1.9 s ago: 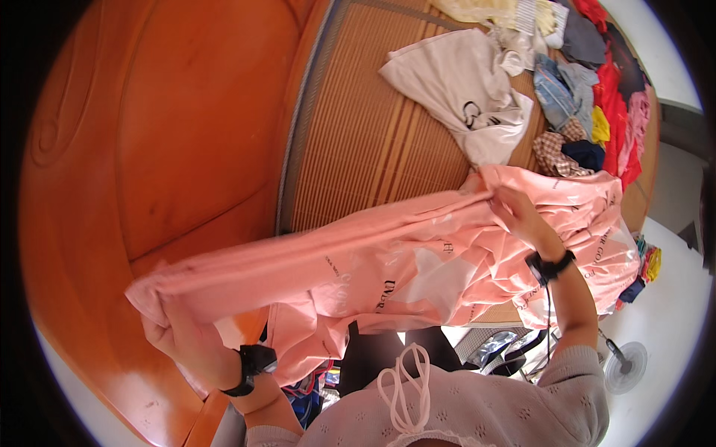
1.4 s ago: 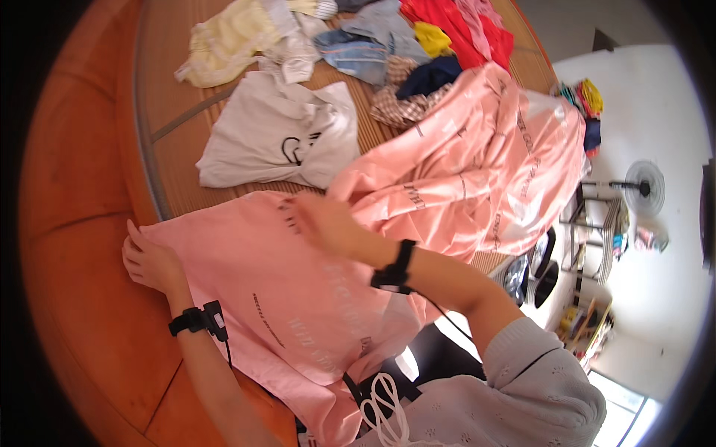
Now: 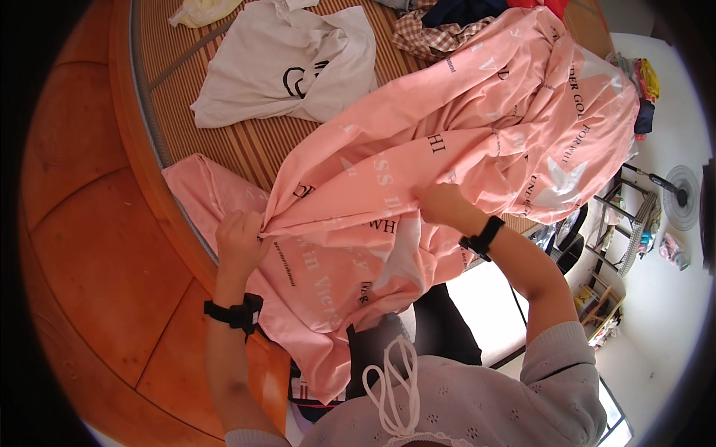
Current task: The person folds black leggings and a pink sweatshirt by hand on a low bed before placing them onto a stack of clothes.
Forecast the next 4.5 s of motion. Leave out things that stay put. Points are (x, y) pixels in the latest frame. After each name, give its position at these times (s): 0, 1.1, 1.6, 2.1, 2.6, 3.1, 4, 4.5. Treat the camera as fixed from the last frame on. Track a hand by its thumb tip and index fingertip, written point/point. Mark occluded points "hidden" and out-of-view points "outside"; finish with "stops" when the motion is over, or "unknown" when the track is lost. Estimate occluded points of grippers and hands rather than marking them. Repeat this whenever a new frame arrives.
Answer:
pink printed bed sheet: (414, 190) (384, 186) (383, 188) (380, 195) (424, 160) (491, 164) (496, 109) (487, 90)
left hand: (272, 230)/(256, 229) (276, 258)/(271, 259) (265, 261)/(267, 259) (269, 257)/(262, 254) (265, 110)/(242, 98) (380, 94)/(357, 103) (314, 73)/(306, 86) (298, 84)/(296, 100)
right hand: (422, 206)/(419, 192) (393, 122)/(390, 117) (427, 158)/(421, 153) (415, 129)/(409, 120) (401, 65)/(401, 51) (463, 100)/(467, 81) (519, 69)/(520, 65) (517, 4)/(516, 3)

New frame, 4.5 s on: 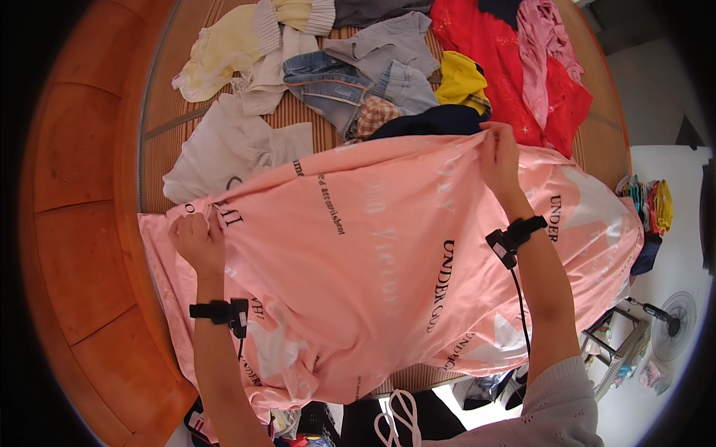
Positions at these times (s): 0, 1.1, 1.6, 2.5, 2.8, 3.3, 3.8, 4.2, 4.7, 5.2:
pink printed bed sheet: (386, 257) (397, 258) (435, 255) (498, 272) (496, 271) (494, 265) (433, 233) (410, 274) (400, 293) (419, 293)
left hand: (213, 209)/(207, 224) (201, 227)/(194, 229) (209, 172)/(197, 173) (512, 294)/(489, 263) (503, 295)/(486, 246) (508, 242)/(484, 211) (430, 72)/(428, 40) (283, 359)/(276, 355) (318, 374)/(317, 372) (368, 381)/(369, 383)
right hand: (490, 131)/(491, 129) (350, 158)/(367, 150) (479, 125)/(492, 142) (572, 241)/(574, 230) (571, 227)/(566, 221) (582, 202)/(579, 199) (575, 140)/(586, 108) (456, 356)/(453, 351) (440, 369)/(435, 363) (461, 381)/(464, 378)

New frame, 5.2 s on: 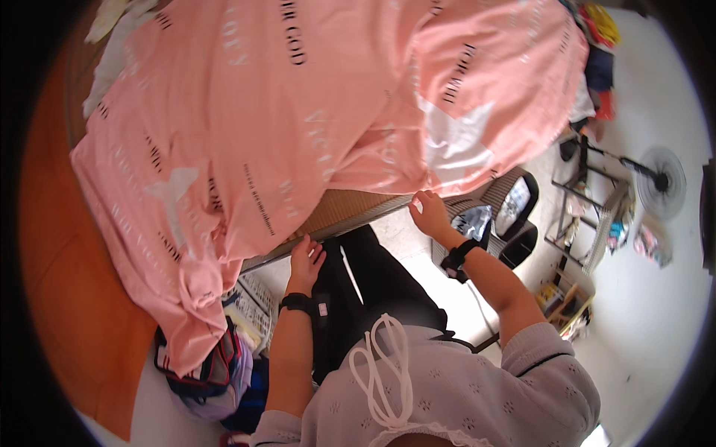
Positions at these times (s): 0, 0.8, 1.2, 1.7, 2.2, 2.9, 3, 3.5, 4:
pink printed bed sheet: (319, 101) (412, 71) (416, 68) (472, 101) (395, 91) (316, 92) (316, 92) (310, 104) (302, 95)
left hand: (302, 234)/(306, 239) (365, 197)/(362, 197) (405, 187)/(402, 188) (541, 225)/(533, 222) (536, 196)/(533, 200) (295, 278)/(296, 279) (270, 277)/(272, 277) (309, 288)/(318, 283) (243, 290)/(250, 305)
right hand: (412, 206)/(415, 202) (511, 172)/(515, 174) (541, 131)/(535, 132) (605, 137)/(601, 132) (617, 108)/(618, 98) (405, 243)/(400, 235) (370, 250)/(362, 241) (384, 238)/(377, 237) (385, 234)/(373, 230)

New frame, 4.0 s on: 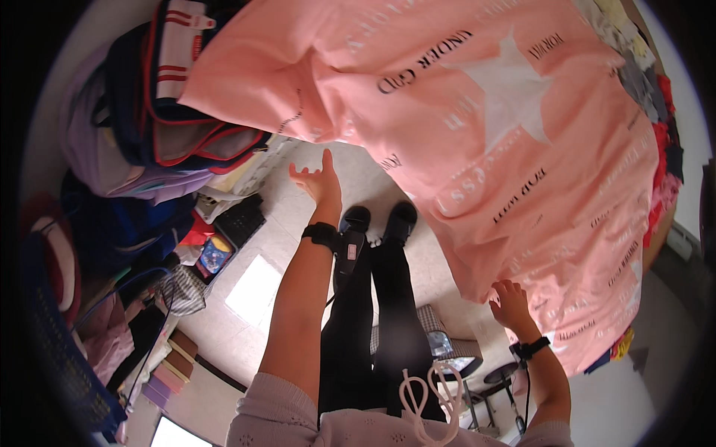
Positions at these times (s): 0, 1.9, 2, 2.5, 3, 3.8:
pink printed bed sheet: (503, 156) (539, 173) (534, 192) (543, 199) (567, 264) (564, 308)
left hand: (331, 150)/(293, 163) outside outside outside unknown
right hand: (493, 301)/(492, 289) (492, 109)/(492, 78) (459, 114)/(457, 95) unknown

